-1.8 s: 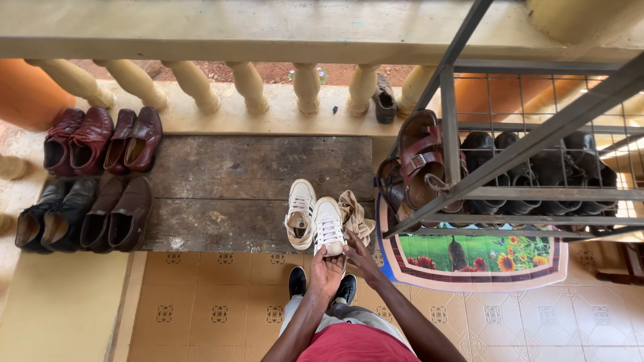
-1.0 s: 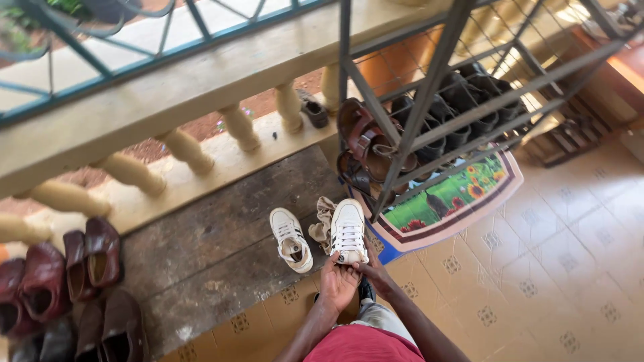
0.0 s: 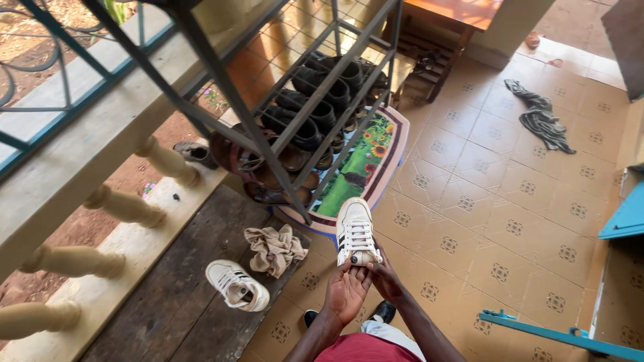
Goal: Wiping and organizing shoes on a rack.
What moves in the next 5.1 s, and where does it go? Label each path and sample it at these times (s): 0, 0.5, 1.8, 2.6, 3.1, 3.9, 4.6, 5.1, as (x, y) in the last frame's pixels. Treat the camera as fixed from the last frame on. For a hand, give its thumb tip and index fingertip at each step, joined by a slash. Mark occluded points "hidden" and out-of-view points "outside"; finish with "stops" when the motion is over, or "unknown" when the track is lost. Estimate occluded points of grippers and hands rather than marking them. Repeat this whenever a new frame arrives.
white sneaker with black stripes: (355, 232) (421, 224) (458, 173) (457, 128) (466, 107) (459, 72) (431, 46) (413, 33)
left hand: (347, 261)/(359, 251) (397, 251)/(405, 254) (435, 205)/(429, 193) (439, 159)/(431, 149) (452, 139)/(441, 131) (452, 105)/(437, 100) (436, 74)/(417, 76) (425, 59)/(405, 64)
right hand: (369, 265)/(368, 235) (428, 251)/(430, 226) (461, 195)/(462, 184) (458, 157)/(455, 152) (470, 137)/(464, 133) (467, 100)/(459, 99) (444, 71)/(435, 73) (431, 52)/(421, 56)

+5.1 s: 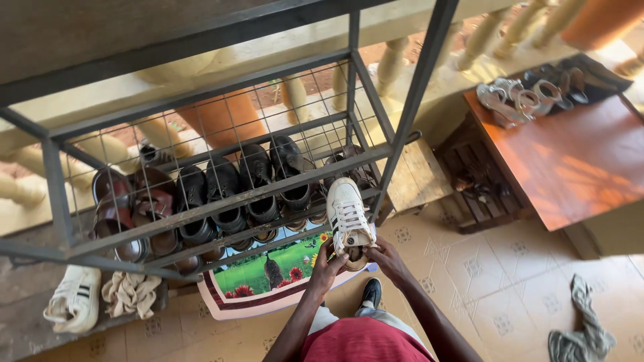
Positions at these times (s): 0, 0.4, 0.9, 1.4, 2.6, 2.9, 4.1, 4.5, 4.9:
white sneaker with black stripes: (349, 220) (355, 208) (346, 177) (336, 170) (337, 168) stops
left hand: (346, 256)/(336, 238) (359, 236)/(346, 224) (356, 205)/(343, 189) (347, 194)/(334, 185) (346, 194)/(330, 187) (348, 209)/(336, 197) (349, 273)/(336, 256) (314, 305)/(299, 287) outside/(254, 344)
right hand: (365, 250)/(361, 242) (376, 227)/(370, 223) (365, 196)/(358, 197) (352, 187)/(348, 190) (354, 184)/(350, 179) (361, 192)/(364, 175) (362, 251)/(353, 232) (323, 284)/(312, 263) (282, 331)/(270, 309)

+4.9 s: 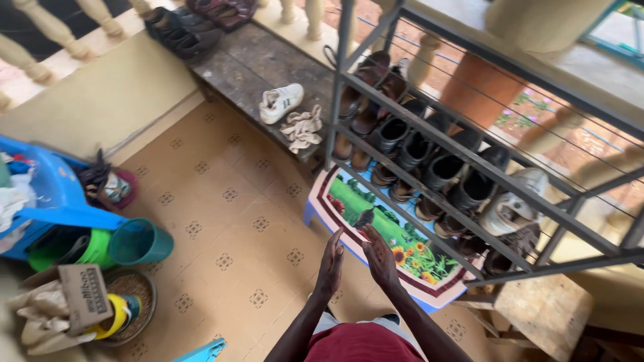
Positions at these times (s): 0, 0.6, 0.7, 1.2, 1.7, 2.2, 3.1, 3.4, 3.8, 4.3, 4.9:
left hand: (341, 248)/(341, 229) (281, 243)/(281, 228) (277, 238)/(275, 223) (252, 192)/(248, 183) (225, 173)/(219, 167) (185, 148)/(186, 142) (185, 103)/(193, 102) (196, 79)/(205, 79) (208, 57)/(220, 62) (215, 40)/(232, 47) (248, 62)/(260, 72)
right hand: (364, 244)/(369, 225) (309, 233)/(310, 213) (306, 226)/(306, 207) (286, 185)/(282, 169) (261, 166)/(256, 151) (226, 141)/(221, 128) (215, 105)/(218, 93) (223, 86)/(227, 75) (232, 69)/(238, 60) (241, 58)/(249, 51) (249, 75)/(261, 69)

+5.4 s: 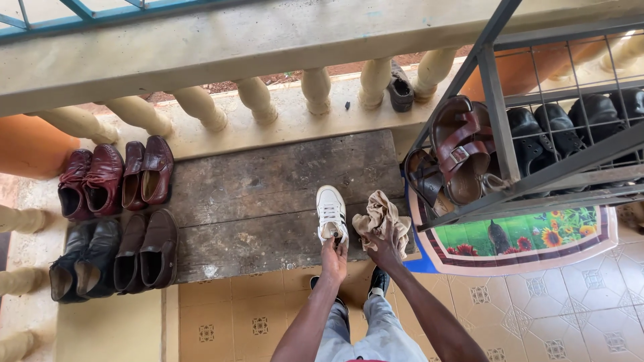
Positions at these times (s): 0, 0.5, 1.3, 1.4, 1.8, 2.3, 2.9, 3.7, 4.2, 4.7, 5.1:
white sneaker with black stripes: (331, 214) (328, 219) (336, 229) (334, 236) (320, 232) (324, 244) (320, 243) (312, 239) (302, 242) (336, 267) (291, 243)
beige cleaning cloth: (381, 221) (377, 228) (358, 233) (358, 236) (338, 242) (344, 233) (342, 242) (339, 258) (330, 253) (339, 230) (341, 258)
left hand: (331, 236)/(332, 235) (326, 232)/(328, 231) (326, 252)/(330, 247) (327, 261)/(330, 254) (313, 274)/(323, 262) (313, 285)/(328, 267) (294, 297)/(317, 267) (272, 302)/(304, 266) (270, 306)/(304, 271) (306, 307)/(332, 282) (253, 306)/(285, 269)
right hand: (369, 251)/(365, 232) (381, 241)/(375, 231) (369, 248)/(362, 238) (360, 246)/(358, 235) (331, 275)/(333, 256) (333, 263)/(336, 245) (342, 272)/(335, 260) (344, 302)/(348, 276) (337, 285)/(335, 269) (338, 253)/(340, 235) (348, 311)/(348, 301)

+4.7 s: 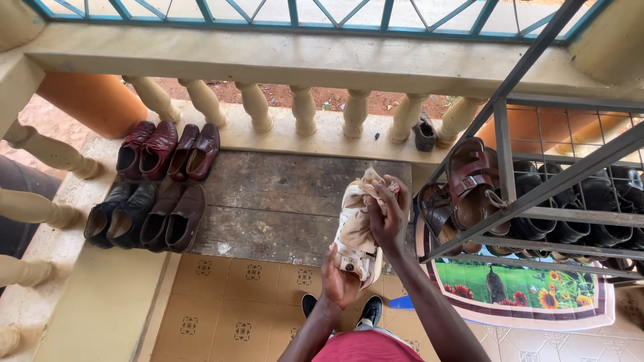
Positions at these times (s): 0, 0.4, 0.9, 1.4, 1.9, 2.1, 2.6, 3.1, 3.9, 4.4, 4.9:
white sneaker with black stripes: (356, 233) (327, 203) (354, 223) (337, 230) (343, 235) (355, 228) (347, 233) (337, 237) (335, 243) (333, 242) (339, 231)
beige cleaning cloth: (365, 206) (359, 235) (383, 207) (358, 223) (353, 227) (343, 231) (340, 245) (348, 234) (372, 205) (371, 212) (353, 243)
left hand: (332, 242)/(355, 233) (295, 227)/(323, 212) (345, 249)/(355, 235) (371, 262)/(366, 247) (371, 273)/(365, 252) (368, 270)/(367, 252) (370, 269)/(367, 250) (364, 272)/(363, 257) (370, 272)/(359, 259) (367, 273)/(357, 256) (361, 274)/(358, 262)
right hand: (368, 202)/(375, 186) (362, 259)/(365, 246) (388, 200)/(393, 192) (350, 238)/(351, 221) (341, 244)/(341, 226) (328, 266)/(321, 247) (333, 258)/(326, 242) (340, 254)/(338, 233) (365, 223)/(367, 203) (360, 230)/(360, 215) (354, 259)/(352, 239)

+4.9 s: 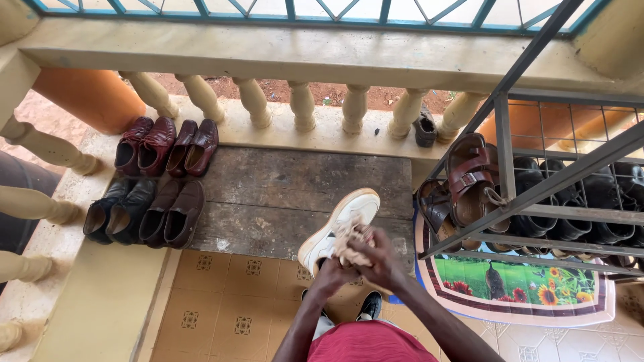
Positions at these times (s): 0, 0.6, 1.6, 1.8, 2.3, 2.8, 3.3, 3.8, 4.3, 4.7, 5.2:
white sneaker with black stripes: (339, 229) (340, 234) (336, 248) (334, 246) (345, 244) (343, 230) (346, 257) (356, 229) (354, 235) (355, 197) (346, 192)
beige cleaning cloth: (352, 242) (374, 225) (374, 212) (356, 226) (399, 207) (374, 226) (372, 230) (394, 214) (380, 206) (358, 233) (353, 225)
left hand: (361, 273)/(357, 260) (367, 276)/(361, 259) (371, 287)/(360, 268) (370, 288)/(362, 260) (370, 289)/(356, 265) (351, 264)/(350, 255) (371, 285)/(367, 271) (345, 250)/(350, 239) (344, 240)/(355, 232) (327, 226)/(347, 217) (323, 221)/(343, 210)
right hand: (354, 258)/(351, 238) (365, 242)/(368, 221) (366, 226)/(371, 210) (349, 247)/(348, 229) (393, 210)/(434, 189) (366, 241)/(380, 219) (366, 239)/(368, 217) (388, 223)/(401, 210) (371, 228)/(383, 209) (354, 252)/(366, 228) (364, 241)/(368, 224)

